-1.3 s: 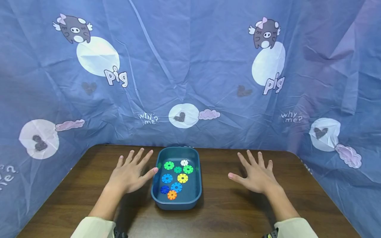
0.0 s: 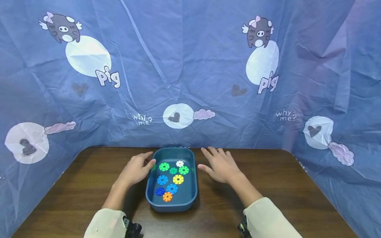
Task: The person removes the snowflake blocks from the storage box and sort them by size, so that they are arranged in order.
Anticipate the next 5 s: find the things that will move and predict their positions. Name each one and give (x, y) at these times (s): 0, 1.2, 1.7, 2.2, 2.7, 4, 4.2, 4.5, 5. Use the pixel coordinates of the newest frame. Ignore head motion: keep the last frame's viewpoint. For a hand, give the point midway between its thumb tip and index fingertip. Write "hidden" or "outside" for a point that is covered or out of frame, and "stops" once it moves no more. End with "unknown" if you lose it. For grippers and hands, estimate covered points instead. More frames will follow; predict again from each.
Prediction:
yellow snowflake block: (178, 179) (178, 179) (178, 179) (178, 179) (177, 180) (171, 179) (171, 178) (171, 176) (172, 173)
left hand: (154, 155) (152, 159) (152, 162) stops
right hand: (198, 155) (178, 168) (174, 170) (172, 176) (173, 177) (168, 177) (168, 176) (169, 173) (169, 170)

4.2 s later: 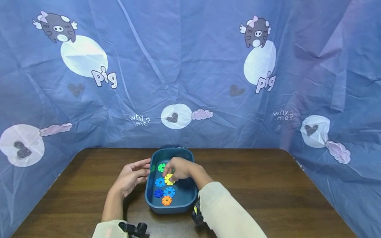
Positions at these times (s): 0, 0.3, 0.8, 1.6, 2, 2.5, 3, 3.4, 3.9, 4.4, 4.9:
yellow snowflake block: (170, 179) (170, 177) (171, 174) (179, 160) (190, 153) (204, 148) (207, 154) (206, 155) stops
right hand: (166, 176) (167, 174) (168, 170) (177, 157) (187, 149) (202, 146) (205, 150) (206, 153) (207, 151) (203, 146) (188, 148)

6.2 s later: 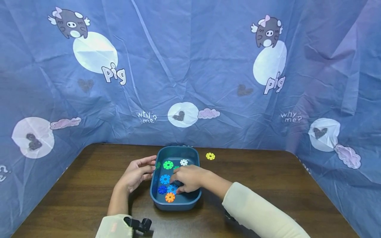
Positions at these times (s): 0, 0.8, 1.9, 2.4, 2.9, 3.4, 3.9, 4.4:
light blue snowflake block: (173, 189) (174, 188) (174, 186) (173, 185) (175, 170) (188, 153) (202, 147) (213, 150)
right hand: (172, 185) (174, 186) (172, 184) (170, 178) (174, 164) (186, 149) (201, 144) (212, 147)

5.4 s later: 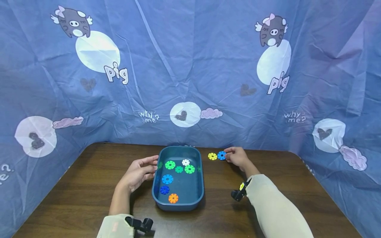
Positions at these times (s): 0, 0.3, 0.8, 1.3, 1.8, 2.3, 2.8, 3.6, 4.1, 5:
bright green snowflake block: (189, 169) (189, 169) (189, 169) (189, 169) (189, 169) (189, 169) (187, 170) (183, 172) (180, 179) (180, 180)
right hand: (221, 152) (222, 153) (222, 153) (218, 146) (204, 142) (186, 148) (177, 162) (174, 171) (171, 177) (175, 178)

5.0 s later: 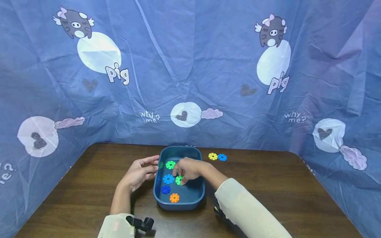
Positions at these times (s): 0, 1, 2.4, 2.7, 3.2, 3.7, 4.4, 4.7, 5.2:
bright green snowflake block: (180, 180) (178, 180) (214, 148) (224, 150) (231, 154) (231, 156) stops
right hand: (176, 177) (175, 174) (212, 145) (222, 147) (229, 151) (230, 152) (231, 154) (229, 151) (217, 143)

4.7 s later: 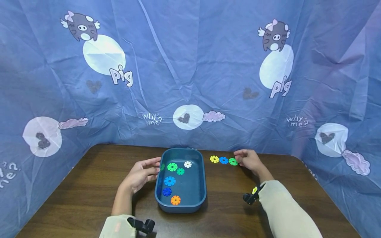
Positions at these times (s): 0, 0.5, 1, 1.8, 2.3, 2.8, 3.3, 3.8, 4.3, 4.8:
right hand: (231, 154) (219, 145) (202, 150) (179, 170) (175, 175) (171, 178) stops

